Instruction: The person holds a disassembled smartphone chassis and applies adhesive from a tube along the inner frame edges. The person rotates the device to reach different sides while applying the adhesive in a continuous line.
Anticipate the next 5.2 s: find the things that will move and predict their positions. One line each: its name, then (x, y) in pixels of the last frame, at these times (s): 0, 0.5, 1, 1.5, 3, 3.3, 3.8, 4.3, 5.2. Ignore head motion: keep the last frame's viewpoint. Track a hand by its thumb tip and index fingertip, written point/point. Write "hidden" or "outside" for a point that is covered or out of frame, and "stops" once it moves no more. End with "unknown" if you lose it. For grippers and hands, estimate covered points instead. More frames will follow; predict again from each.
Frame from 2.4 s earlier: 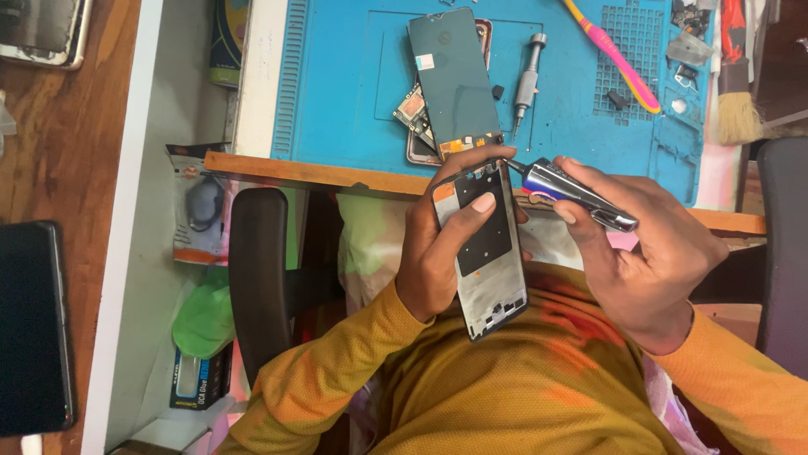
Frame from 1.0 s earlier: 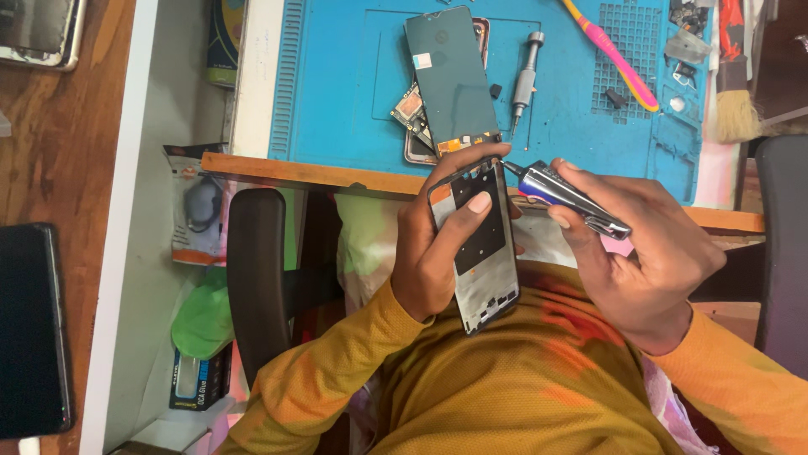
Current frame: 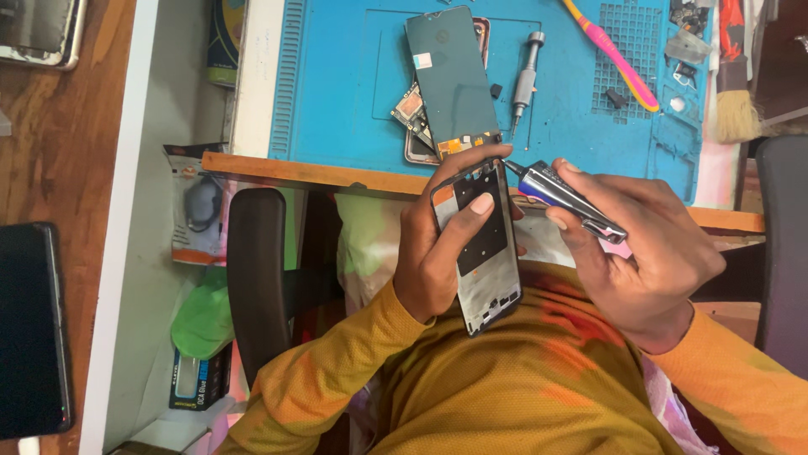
smartphone chassis: (477, 246) (480, 247) (476, 242) (483, 198) (422, 199) (424, 201) stops
black adhesive tube: (567, 198) (567, 199) (578, 200) (625, 140) (425, 249) stops
left hand: (483, 197)/(504, 150) (485, 197)/(507, 152) (478, 194)/(497, 142) (540, 256)/(404, 116) (363, 116)/(442, 100) (366, 120)/(445, 106) (367, 119)/(447, 108) (369, 120)/(451, 110) (369, 116)/(454, 114)
right hand: (553, 199)/(574, 163) (551, 202)/(574, 163) (571, 203)/(593, 164) (682, 151)/(608, 126) (422, 258)/(425, 219) stops

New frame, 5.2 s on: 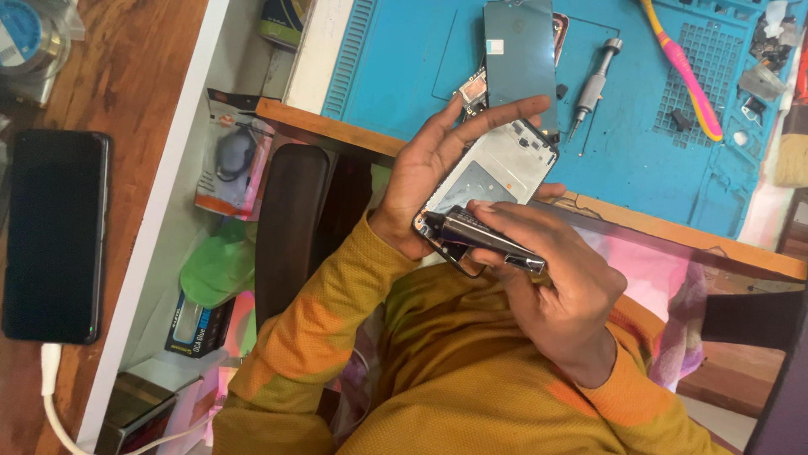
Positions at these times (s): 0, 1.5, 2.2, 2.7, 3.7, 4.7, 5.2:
right hand: (478, 243)/(492, 208) (476, 244)/(493, 209) (476, 243)/(493, 206) (497, 232)/(502, 201) (495, 234)/(501, 207) (502, 233)/(500, 205) (511, 234)/(503, 200)

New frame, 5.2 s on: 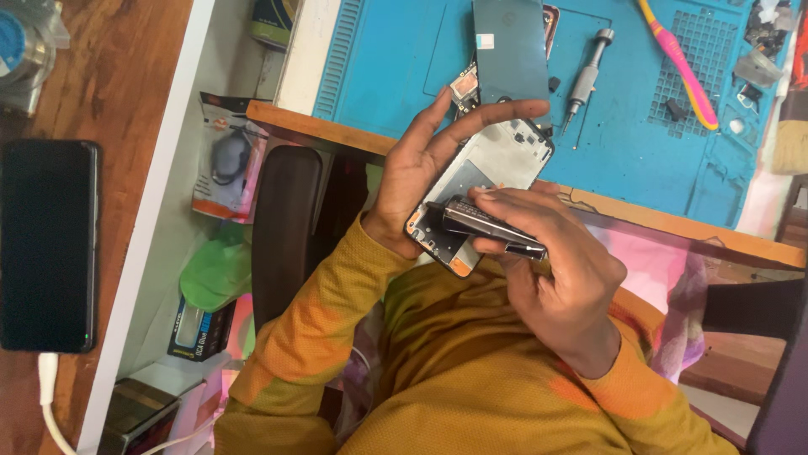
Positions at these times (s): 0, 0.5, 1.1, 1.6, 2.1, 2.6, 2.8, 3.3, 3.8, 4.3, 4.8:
smartphone chassis: (480, 195) (486, 192) (499, 194) stops
black adhesive tube: (489, 227) (489, 229) (510, 223) (509, 221) (519, 219) (518, 227) (508, 231) (516, 231) (513, 233) (518, 224) (521, 228)
left hand: (435, 93)/(525, 110) (438, 85)/(538, 100) (464, 72)/(568, 98) (467, 73)/(572, 91) (477, 59)/(582, 92) (473, 71)/(575, 97) (469, 74)/(569, 102) (474, 63)/(582, 94) (471, 68)/(577, 97) (472, 68)/(578, 98) (475, 64)/(583, 95)
right hand: (503, 230)/(493, 196) (509, 234)/(496, 194) (509, 226)/(519, 190) (504, 225)/(522, 187) (512, 221)/(533, 188) (513, 226)/(531, 195) (506, 233)/(524, 200) (513, 229)/(526, 200) (517, 231)/(527, 200) (535, 227)/(532, 194) (527, 226)/(533, 198)

